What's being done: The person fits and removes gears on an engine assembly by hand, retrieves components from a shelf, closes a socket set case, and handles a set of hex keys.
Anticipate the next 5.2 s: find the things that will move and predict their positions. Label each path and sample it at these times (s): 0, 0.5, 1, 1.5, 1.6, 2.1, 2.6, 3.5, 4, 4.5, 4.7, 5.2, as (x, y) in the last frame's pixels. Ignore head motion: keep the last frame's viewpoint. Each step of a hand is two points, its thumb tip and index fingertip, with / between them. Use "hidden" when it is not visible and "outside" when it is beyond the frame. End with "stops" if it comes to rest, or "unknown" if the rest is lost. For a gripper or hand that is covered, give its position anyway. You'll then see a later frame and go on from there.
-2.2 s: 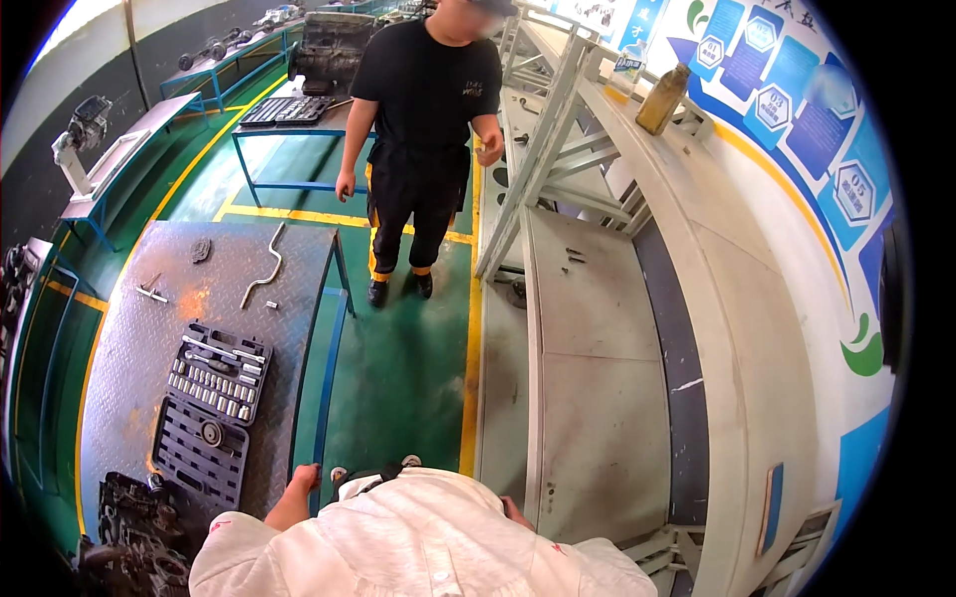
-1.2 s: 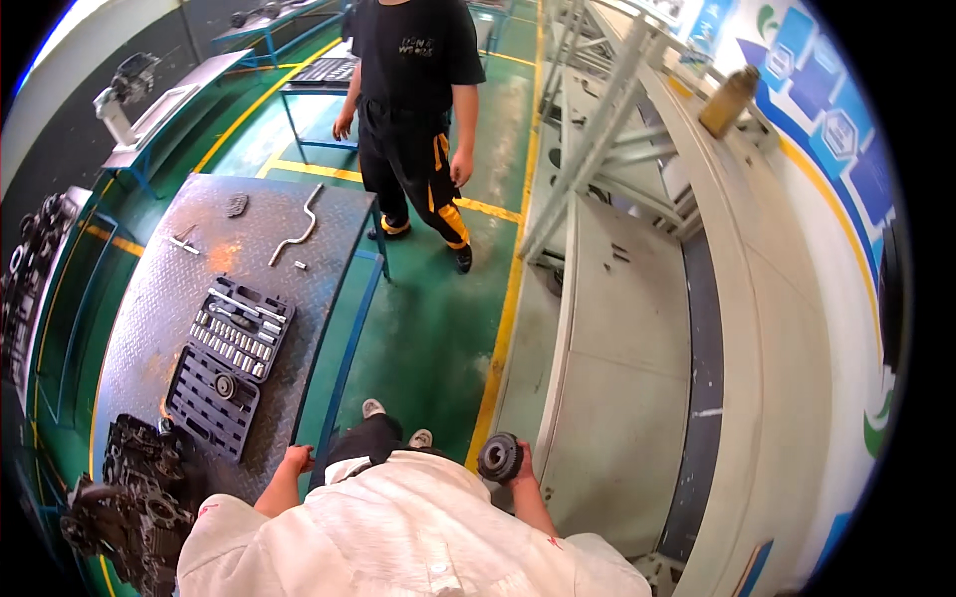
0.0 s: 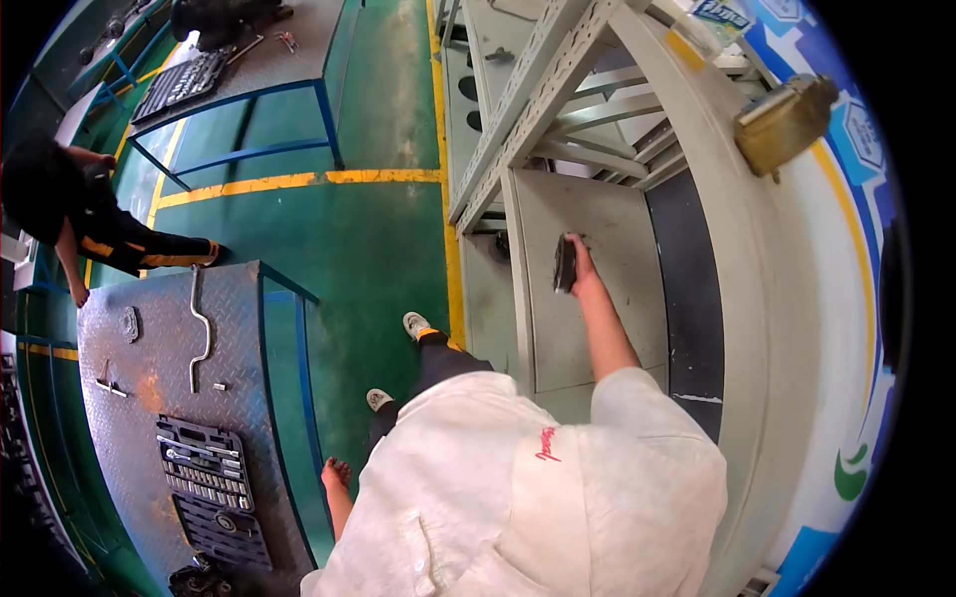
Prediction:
large dark metal gear: (565, 264) (556, 199) (547, 189) (538, 187) (538, 182) hidden hidden hidden (543, 189) (549, 192) (544, 191) (342, 428)
left hand: (329, 456)/(333, 455) (375, 462)/(382, 461) (388, 453)/(392, 458) (410, 447)/(416, 449) (412, 450)/(418, 451) (411, 467)/(418, 465) (421, 499)/(425, 496) (359, 520)/(363, 517) (343, 494)/(348, 492) (394, 497)/(396, 497) (408, 504)/(409, 504) (415, 523)/(416, 520)
right hand: (568, 236)/(561, 251) (540, 190)/(566, 185) (520, 187)/(539, 190) (522, 186)/(545, 179) (520, 184)/(542, 179) (495, 185)/(511, 189) (377, 286)/(382, 279) (359, 341)/(364, 335) (528, 245)/(546, 234) (530, 193)/(541, 189) (525, 189)/(543, 173) (323, 384)/(324, 400)

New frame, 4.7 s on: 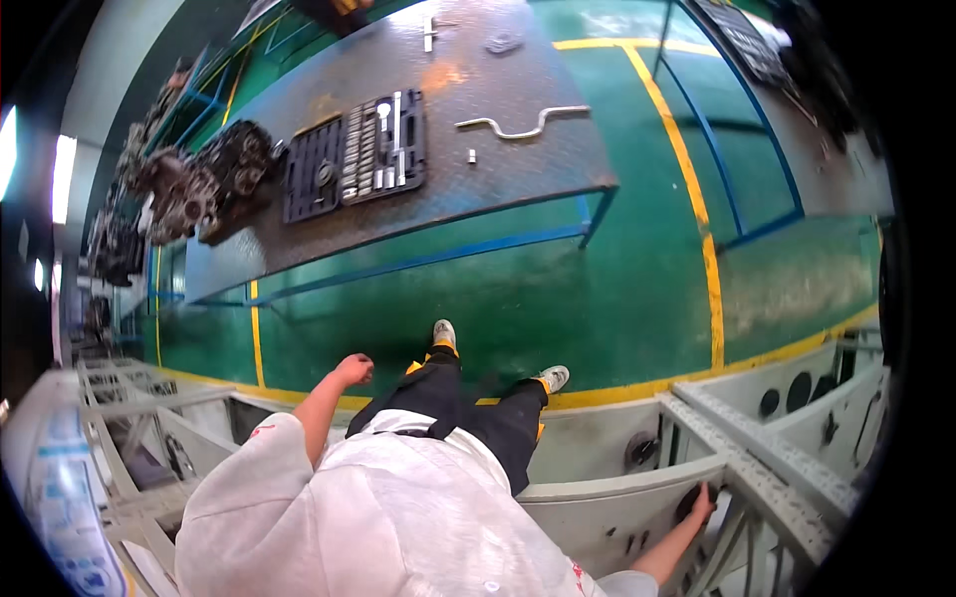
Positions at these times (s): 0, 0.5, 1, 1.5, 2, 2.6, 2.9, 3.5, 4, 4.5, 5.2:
large dark metal gear: (696, 504) (448, 319) (264, 176) (254, 143) (253, 145) (257, 148) (266, 146) (333, 226) (323, 288) (275, 286) (230, 285)
left hand: (371, 367)/(371, 367) (350, 368)/(354, 369) (322, 391)/(327, 393) (303, 408)/(307, 412) (280, 371)/(282, 372) (281, 362)/(282, 358) (288, 356)/(294, 356) (291, 331)/(295, 333) (282, 355)/(287, 356) (279, 372)/(285, 375) (194, 280)/(201, 274)
right hand: (701, 482)/(714, 497) (499, 293)/(479, 292) (275, 155)/(273, 167) (256, 128)/(261, 142) (258, 135)/(255, 145) (261, 136)/(270, 147) (279, 132)/(277, 142) (345, 202)/(355, 213) (322, 261)/(354, 274) (323, 316)/(314, 297) (239, 282)/(256, 279)

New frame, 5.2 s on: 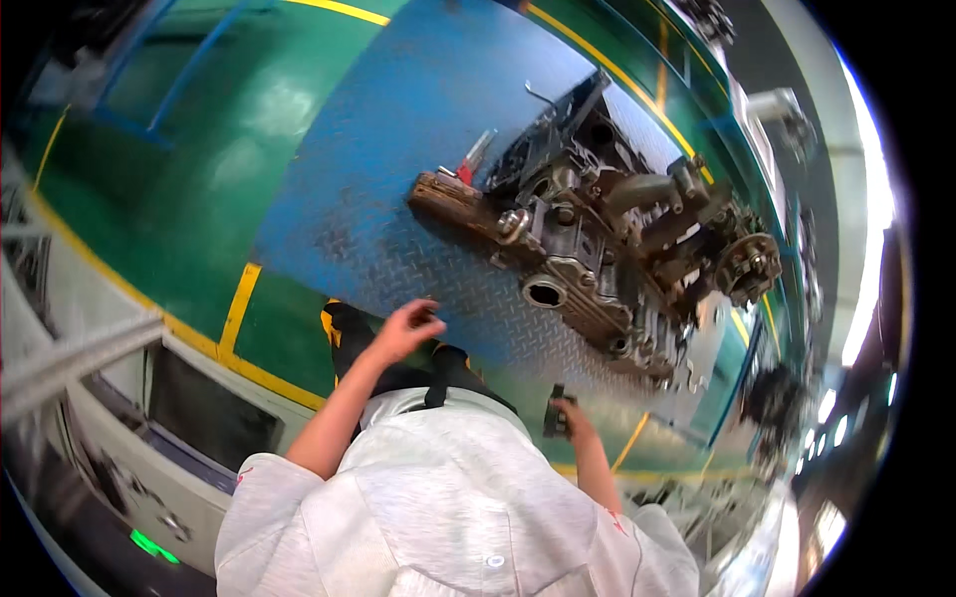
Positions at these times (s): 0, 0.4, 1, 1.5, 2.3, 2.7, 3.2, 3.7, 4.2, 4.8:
large dark metal gear: (557, 412) (434, 316) (455, 217) (478, 213) (508, 210) (496, 198) (486, 186) (479, 194) (477, 187) (343, 240)
left hand: (440, 327)/(437, 307) (431, 368)/(450, 282) (449, 208)/(479, 171) (503, 198)/(512, 166) (533, 266)/(516, 160) (519, 246)/(509, 153) (512, 231)/(522, 162) (486, 206)/(486, 168) (480, 207)/(501, 196) (324, 246)/(353, 253)
right hand: (553, 403)/(558, 399) (423, 337)/(461, 312) (479, 324)/(499, 309) (636, 323)/(672, 329) (640, 337)/(650, 336) (647, 345)/(658, 342) (510, 202)/(565, 193) (506, 193)/(556, 190) (509, 197)/(542, 179) (347, 262)/(361, 220)

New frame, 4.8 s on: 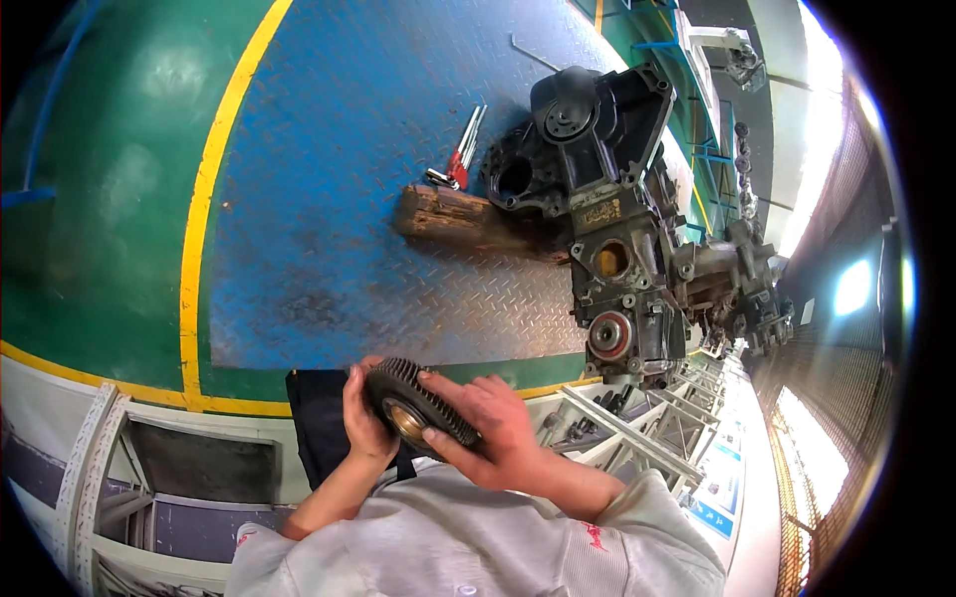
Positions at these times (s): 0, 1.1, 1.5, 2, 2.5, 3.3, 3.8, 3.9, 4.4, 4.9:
large dark metal gear: (418, 407) (519, 397) (554, 423) (587, 415) (557, 404) (549, 413) (632, 369) stops
left hand: (348, 368)/(389, 365) (509, 443)/(496, 333) (566, 507)/(572, 384) (556, 423)/(579, 349) (513, 370)/(521, 349) (511, 396)/(516, 402) (421, 299)/(475, 309) (401, 293)/(445, 308) (329, 295)/(338, 305) (294, 315)/(302, 322)
right hand: (436, 432)/(432, 372) (513, 423)/(550, 366) (599, 418)/(568, 380) (615, 443)/(595, 419) (588, 440)/(579, 408) (579, 446)/(572, 419) (630, 441)/(607, 419) (611, 433)/(591, 416) (480, 381)/(475, 381) (439, 417)/(439, 417)

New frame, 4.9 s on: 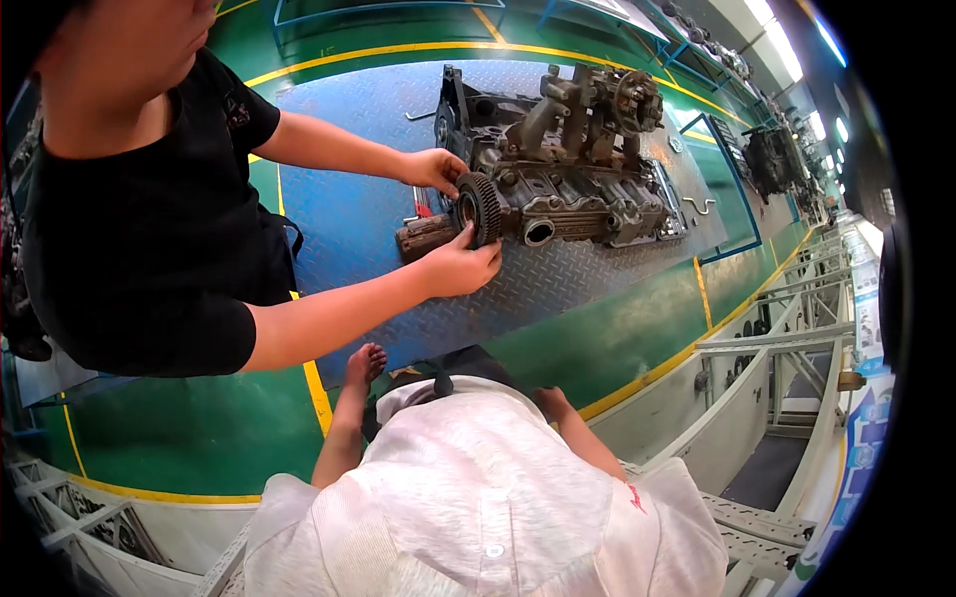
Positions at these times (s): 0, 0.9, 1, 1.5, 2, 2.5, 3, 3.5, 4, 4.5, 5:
large dark metal gear: (476, 210) (476, 210) (476, 210) (476, 210) (476, 210) (476, 210) (383, 225) (417, 264) (477, 361) (473, 332) (457, 299)
left hand: (370, 344)/(379, 348) (369, 336)/(377, 343) (363, 336)/(371, 343) (370, 341)/(380, 346) (386, 345)/(395, 350) (397, 273)/(402, 266) (366, 219)/(358, 221) (393, 277)/(380, 231) (442, 331)/(409, 295) (459, 340)/(447, 285) (472, 353)/(474, 248)
right hand: (532, 394)/(534, 396) (529, 374)/(527, 374) (527, 372)/(525, 374) (523, 377)/(521, 379) (543, 342)/(542, 344) (497, 302)/(491, 309) (399, 221)/(403, 212) (448, 290)/(462, 248) (540, 397)/(552, 417) (513, 372)/(514, 365) (488, 322)/(485, 312)

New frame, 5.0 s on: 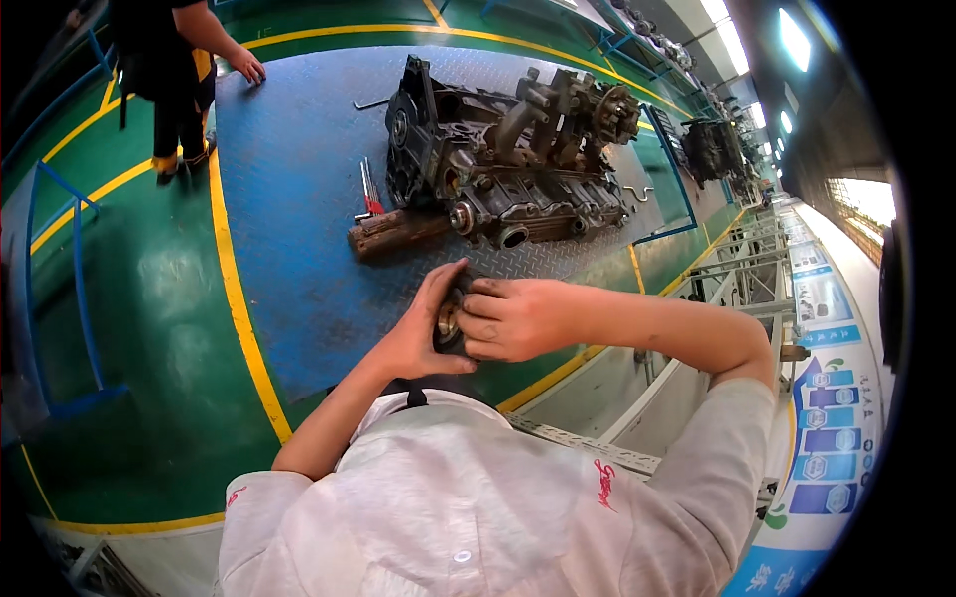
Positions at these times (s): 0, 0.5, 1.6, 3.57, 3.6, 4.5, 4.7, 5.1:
large dark metal gear: (453, 318) (426, 256) (478, 195) (506, 221) (507, 221) (519, 223) (511, 220) (497, 206)
left hand: (471, 370)/(465, 264) (412, 266)/(414, 242) (458, 216)/(437, 201) (482, 239)/(423, 202) (483, 240)/(424, 202) (460, 241)/(442, 183) (463, 242)/(438, 186) (445, 230)/(428, 194)
right hand: (490, 341)/(489, 333) (534, 206)/(534, 177) (553, 213)/(562, 186) (457, 206)/(451, 203) (457, 206)/(452, 203) (463, 226)/(463, 201) (459, 217)/(461, 200) (446, 212)/(447, 194)

